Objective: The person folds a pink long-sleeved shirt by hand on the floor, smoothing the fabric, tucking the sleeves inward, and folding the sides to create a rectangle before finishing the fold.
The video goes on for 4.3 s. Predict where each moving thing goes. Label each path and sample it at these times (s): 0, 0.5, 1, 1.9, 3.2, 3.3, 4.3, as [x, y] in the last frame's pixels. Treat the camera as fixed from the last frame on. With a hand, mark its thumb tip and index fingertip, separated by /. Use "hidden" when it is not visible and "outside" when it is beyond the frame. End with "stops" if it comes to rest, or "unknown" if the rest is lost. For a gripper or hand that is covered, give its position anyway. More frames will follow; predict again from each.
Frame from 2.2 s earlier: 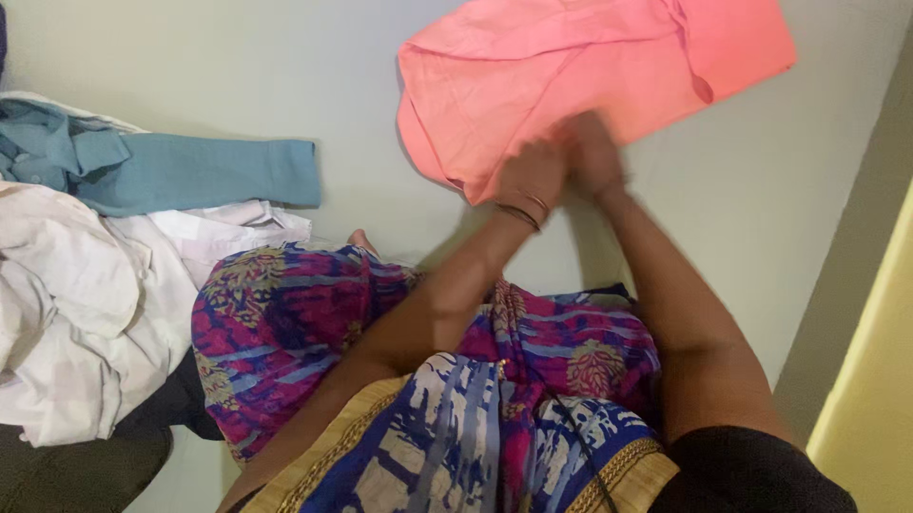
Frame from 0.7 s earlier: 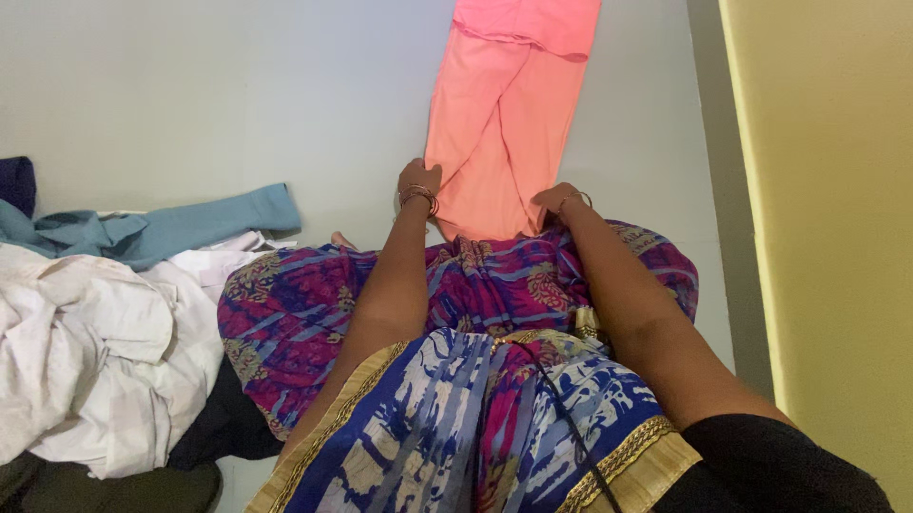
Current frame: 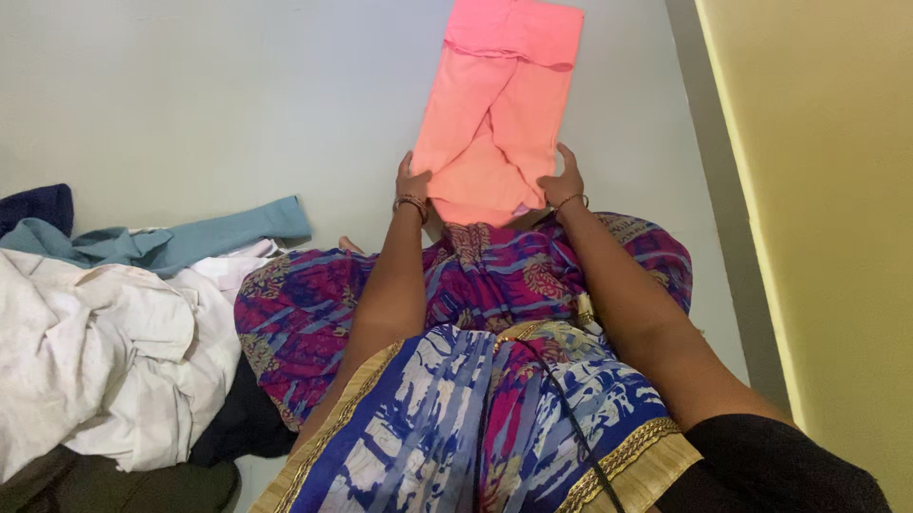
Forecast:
pink long-sleeved shirt: [499, 111] [490, 144] [490, 196] [478, 155] stops
left hand: [430, 173]/[406, 153] [411, 191]/[417, 179] [427, 291]/[438, 243] [423, 141]/[408, 142] [418, 146]/[390, 137] [417, 147]/[392, 126] [413, 147]/[391, 112]
right hand: [542, 184]/[559, 154] [564, 205]/[549, 191] [579, 240]/[572, 220] [532, 156]/[541, 157] [533, 142]/[545, 106] [533, 141]/[538, 114] [534, 132]/[532, 106]

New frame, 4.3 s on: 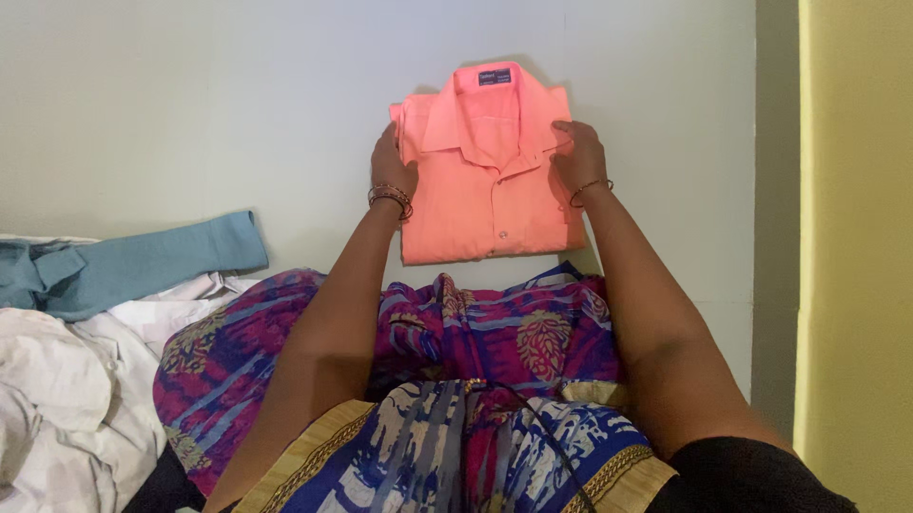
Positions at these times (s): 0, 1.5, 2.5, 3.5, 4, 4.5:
left hand: [415, 161]/[392, 120] [390, 141]/[379, 134] [475, 204]/[484, 175] [481, 223]/[477, 205] [495, 234]/[498, 188] [492, 220]/[493, 178]
right hand: [557, 155]/[557, 124] [538, 157]/[539, 142] [529, 159]/[539, 151] [507, 191]/[505, 185] [524, 181]/[509, 166] [516, 139]/[517, 99]

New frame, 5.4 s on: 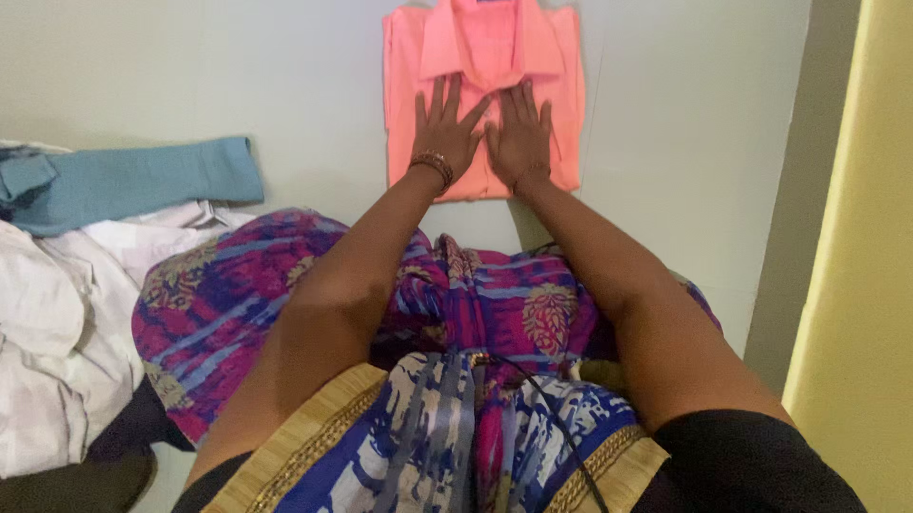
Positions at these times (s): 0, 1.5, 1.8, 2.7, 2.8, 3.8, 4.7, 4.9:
pink long-sleeved shirt: [484, 97] [479, 77] [479, 77] [479, 77] [479, 77] [479, 77] [474, 112] [464, 141]
left hand: [482, 131]/[488, 93] [423, 33]/outside [416, 65]/[379, 31] [480, 136]/[484, 90] [482, 135]/[486, 89] [474, 140]/[477, 95] [453, 162]/[443, 116] [457, 186]/[442, 151]
right hand: [489, 125]/[505, 88] [487, 125]/[499, 79] [488, 117]/[502, 70] [519, 53]/[538, 17] [522, 36]/outside [480, 152]/[497, 114] [494, 158]/[509, 122] [499, 182]/[500, 177]

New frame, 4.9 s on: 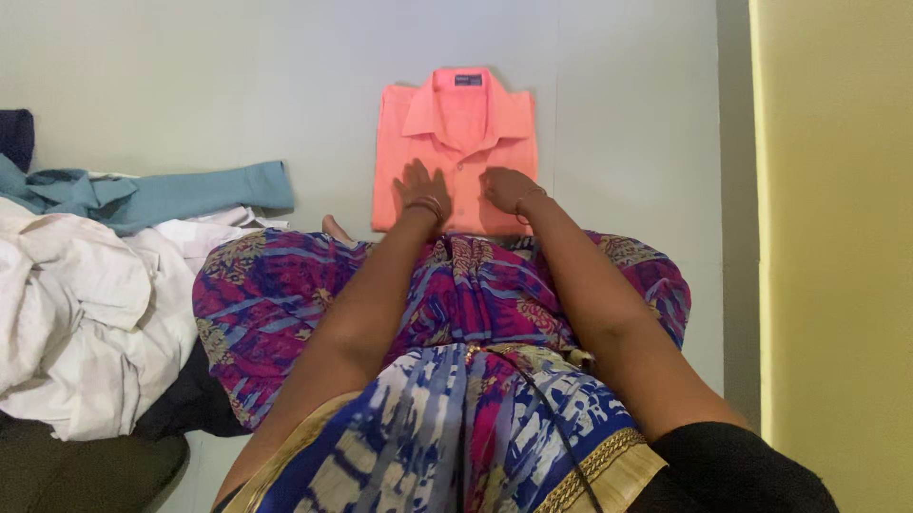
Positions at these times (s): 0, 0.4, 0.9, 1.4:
left hand: [449, 194]/[436, 166] [495, 234]/[497, 203] [490, 238]/[501, 199] [488, 235]/[505, 189]
right hand: [485, 192]/[486, 189] [507, 154]/[498, 146] [493, 129]/[507, 95] [539, 80]/[545, 60]

